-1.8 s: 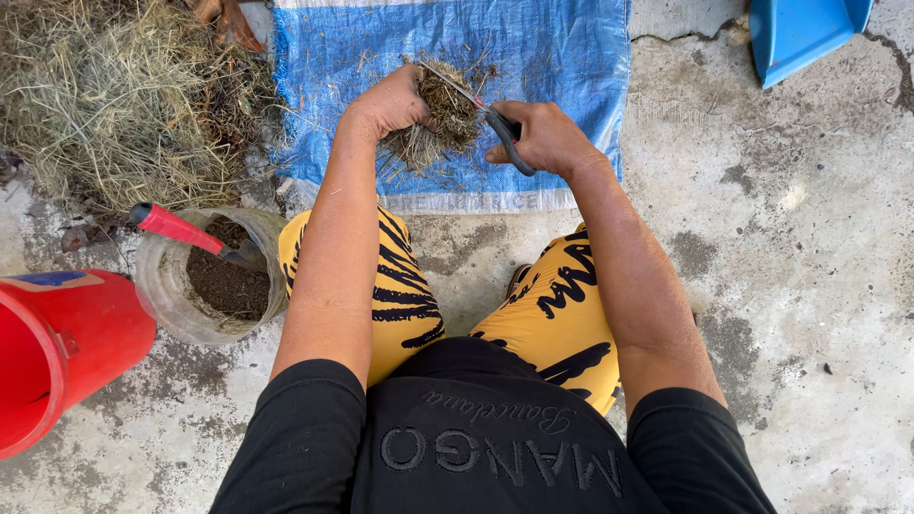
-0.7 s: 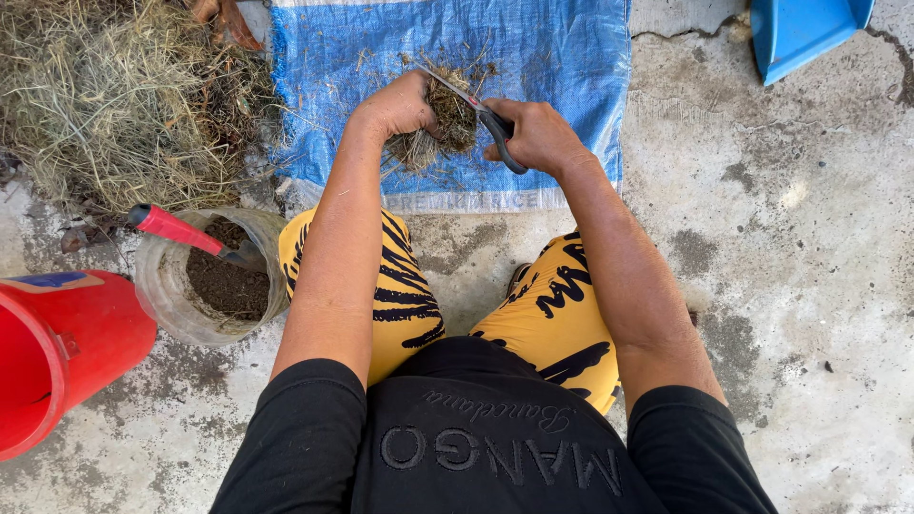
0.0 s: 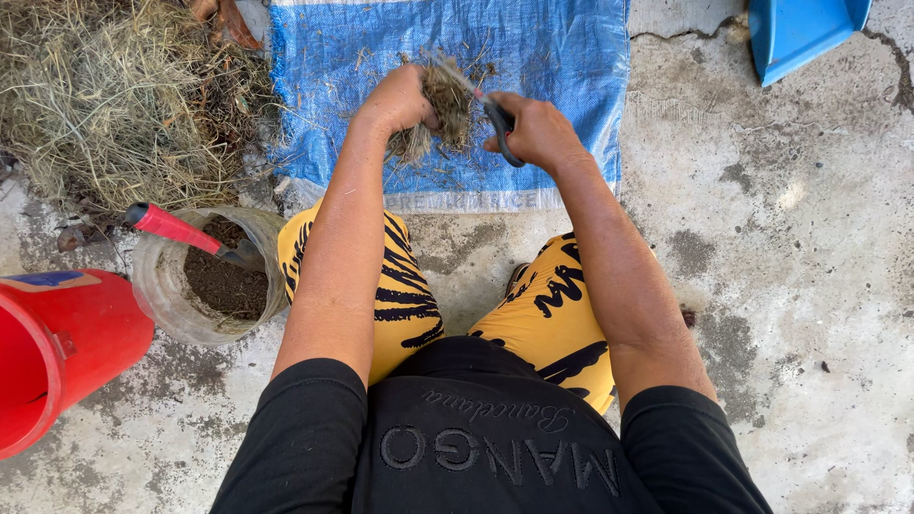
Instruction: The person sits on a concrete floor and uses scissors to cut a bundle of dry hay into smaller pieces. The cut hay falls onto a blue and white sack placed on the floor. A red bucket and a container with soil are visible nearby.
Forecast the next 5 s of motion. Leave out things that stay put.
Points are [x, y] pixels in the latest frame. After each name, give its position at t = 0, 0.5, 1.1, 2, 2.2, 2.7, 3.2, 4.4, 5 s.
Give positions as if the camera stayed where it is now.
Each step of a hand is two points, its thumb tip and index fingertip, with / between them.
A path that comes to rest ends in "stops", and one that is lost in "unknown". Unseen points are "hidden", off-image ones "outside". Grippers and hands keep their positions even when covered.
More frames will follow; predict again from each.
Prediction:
bundle of dry hay: [434, 109] [432, 90] [436, 85] [438, 91] [437, 90] [428, 79] [441, 98] [446, 90] [441, 89]
left hand: [433, 127]/[430, 90] [441, 103]/[420, 79] [435, 96]/[428, 65] [435, 101]/[437, 80] [435, 104]/[436, 81] [444, 94]/[433, 63] [452, 112]/[444, 77] [454, 108]/[443, 86] [448, 100]/[438, 74]
right hand: [479, 152]/[489, 99] [483, 136]/[492, 82] [475, 142]/[485, 93] [462, 145]/[487, 87] [472, 145]/[489, 98] [487, 147]/[499, 64] [475, 146]/[494, 70] [491, 139]/[498, 80] [480, 143]/[492, 89]

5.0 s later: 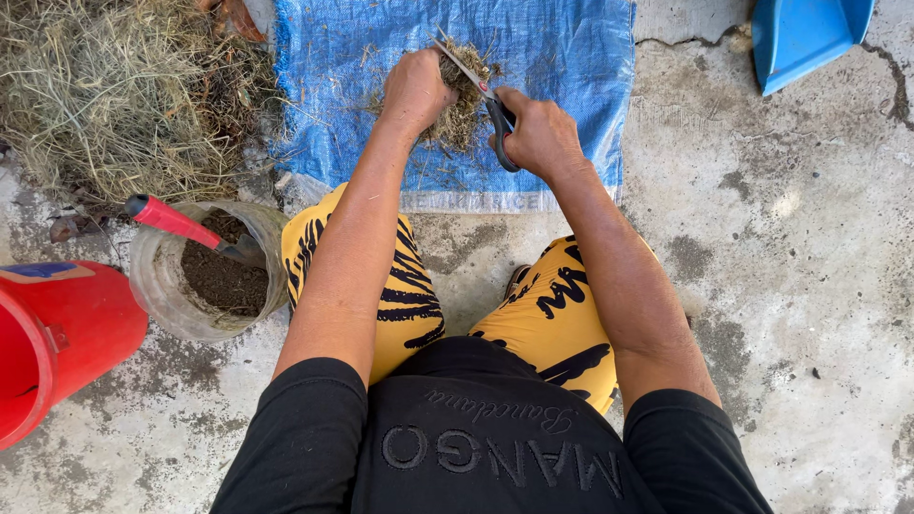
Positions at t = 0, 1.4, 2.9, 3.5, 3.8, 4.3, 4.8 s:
scissors with grey and red handles: [487, 93] [486, 91] [491, 90] [492, 97] [492, 100] [492, 99] [495, 116]
bundle of dry hay: [446, 86] [442, 82] [443, 91] [446, 93] [445, 91] [445, 97] [445, 112]
left hand: [452, 97]/[442, 70] [437, 87]/[446, 61] [447, 107]/[439, 67] [447, 112]/[441, 78] [445, 109]/[437, 67] [444, 115]/[440, 71] [445, 136]/[452, 97]
right hand: [484, 141]/[498, 88] [481, 143]/[492, 97] [477, 147]/[502, 91] [491, 148]/[509, 97] [488, 153]/[499, 97] [487, 153]/[502, 96] [494, 176]/[491, 102]

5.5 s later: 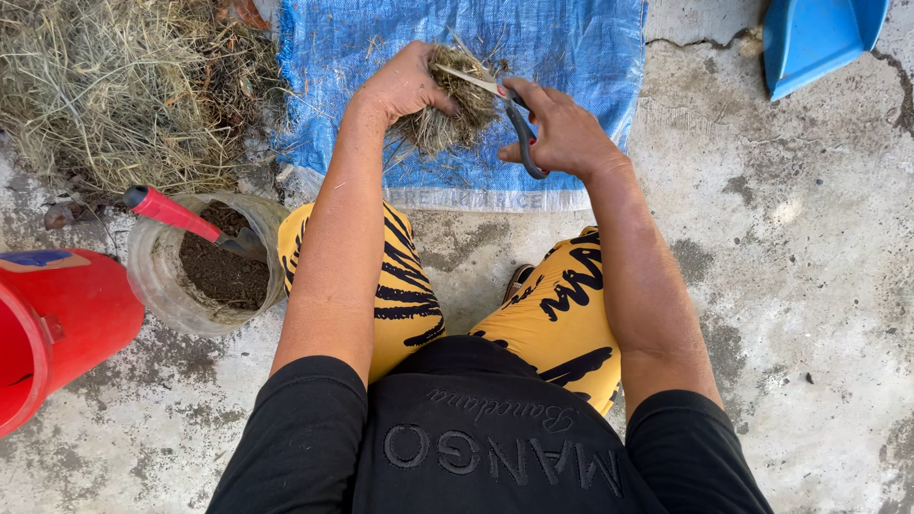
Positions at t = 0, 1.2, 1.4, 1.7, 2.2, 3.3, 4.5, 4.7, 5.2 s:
scissors with grey and red handles: [506, 96] [499, 102] [499, 103] [495, 107] [495, 110] [521, 78] [502, 94] [493, 91] [494, 94]
left hand: [455, 113]/[456, 70] [454, 126]/[451, 85] [452, 125]/[454, 91] [455, 132]/[453, 84] [453, 134]/[454, 89] [456, 95]/[450, 60] [452, 102]/[441, 59] [455, 110]/[445, 66] [455, 113]/[448, 73]
right hand: [498, 162]/[512, 83] [501, 156]/[512, 95] [501, 152]/[507, 93] [485, 162]/[504, 96] [485, 168]/[499, 105] [503, 145]/[528, 72] [519, 123]/[513, 83] [488, 145]/[510, 81] [488, 148]/[510, 83]

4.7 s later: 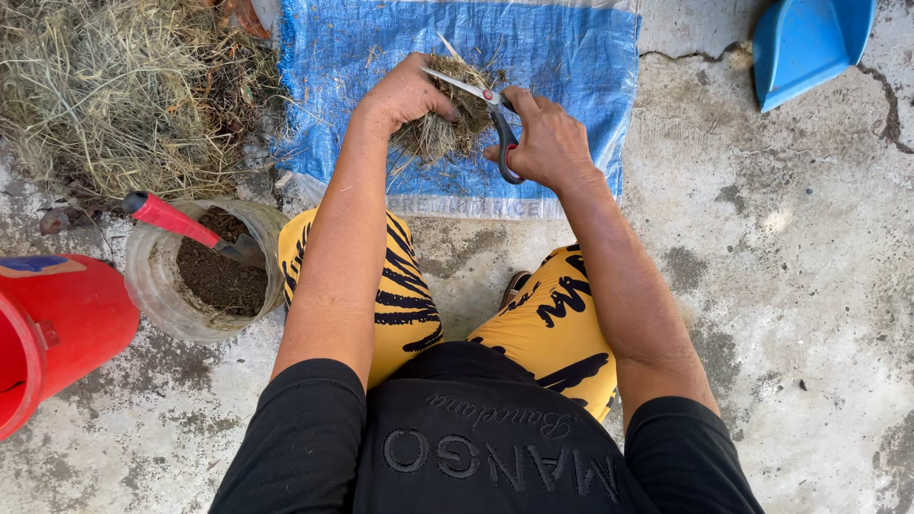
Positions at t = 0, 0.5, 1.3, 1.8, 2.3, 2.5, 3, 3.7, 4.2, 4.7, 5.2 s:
scissors with grey and red handles: [493, 101] [494, 104] [494, 110] [490, 109] [509, 85] [546, 72] [522, 65] [497, 85] [504, 86] [518, 98] [510, 105]
bundle of dry hay: [448, 104] [449, 106] [448, 106] [445, 99] [451, 87] [443, 76] [455, 80] [436, 62] [437, 64] [444, 79] [449, 87]
left hand: [455, 119]/[445, 76] [456, 122]/[449, 83] [454, 125]/[447, 98] [454, 118]/[445, 93] [459, 104]/[454, 75] [451, 82]/[438, 57] [477, 84]/[473, 60] [451, 62]/[447, 30] [458, 64]/[422, 24] [455, 86]/[428, 44] [462, 96]/[441, 51]
right hand: [488, 153]/[509, 92] [488, 157]/[510, 93] [504, 136]/[502, 101] [492, 150]/[499, 107] [501, 139]/[517, 95] [514, 119]/[535, 56] [489, 127]/[505, 35] [476, 145]/[503, 76] [495, 147]/[514, 88] [502, 158]/[525, 103] [498, 161]/[512, 96]

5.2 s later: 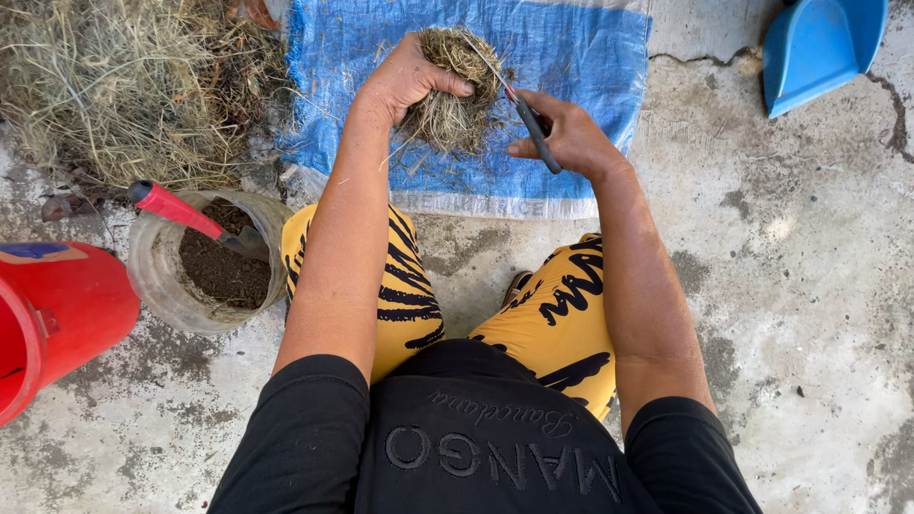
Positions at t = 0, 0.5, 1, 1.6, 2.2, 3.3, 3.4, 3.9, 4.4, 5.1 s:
scissors with grey and red handles: [517, 101] [526, 99] [538, 98] [519, 102] [513, 104] [510, 83] [509, 81] [505, 82] [500, 90] [506, 96]
left hand: [469, 91]/[448, 44] [476, 97]/[460, 58] [480, 90]/[449, 46] [473, 101]/[460, 59] [468, 104]/[457, 61] [469, 93]/[465, 57] [466, 89]/[456, 45] [463, 89]/[437, 32] [459, 95]/[445, 52] [461, 110]/[459, 69]
right hand: [504, 158]/[520, 92] [513, 158]/[522, 90] [520, 160]/[537, 94] [507, 159]/[528, 100] [515, 159]/[520, 120] [518, 139]/[515, 83] [511, 138]/[517, 75] [492, 143]/[510, 74] [482, 144]/[500, 74] [484, 149]/[510, 78]

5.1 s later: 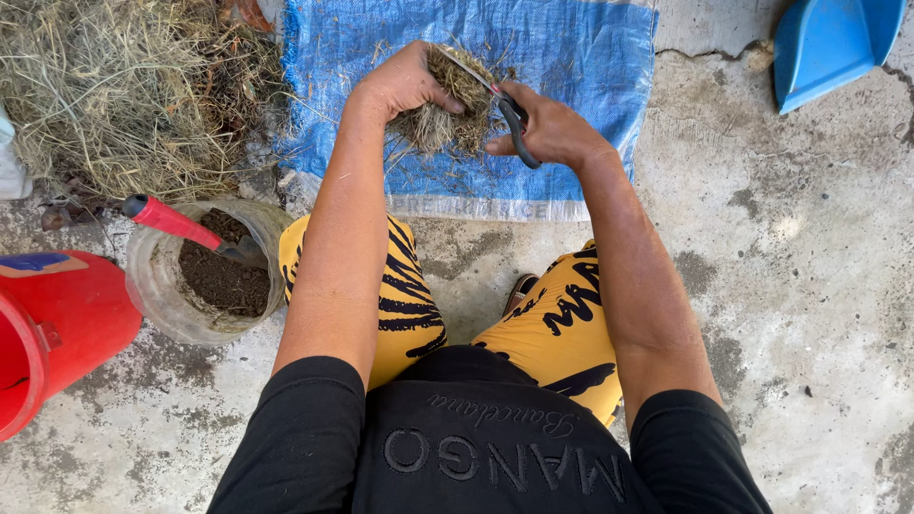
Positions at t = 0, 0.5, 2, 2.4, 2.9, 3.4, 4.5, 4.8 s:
scissors with grey and red handles: [501, 99] [499, 96] [486, 67] [488, 78] [490, 88] [490, 85] [495, 90] [500, 91]
bundle of dry hay: [451, 93] [449, 89] [444, 69] [449, 74] [446, 75] [446, 76] [442, 70] [442, 65]
left hand: [457, 113]/[454, 72] [455, 108]/[446, 67] [454, 87]/[439, 43] [456, 96]/[449, 42] [454, 101]/[447, 47] [453, 100]/[446, 51] [453, 97]/[445, 46] [455, 90]/[437, 39]
right hand: [480, 152]/[505, 80] [487, 152]/[501, 81] [498, 124]/[491, 71] [469, 136]/[489, 67] [500, 140]/[502, 91] [481, 141]/[499, 85] [490, 145]/[499, 85] [488, 151]/[508, 79]

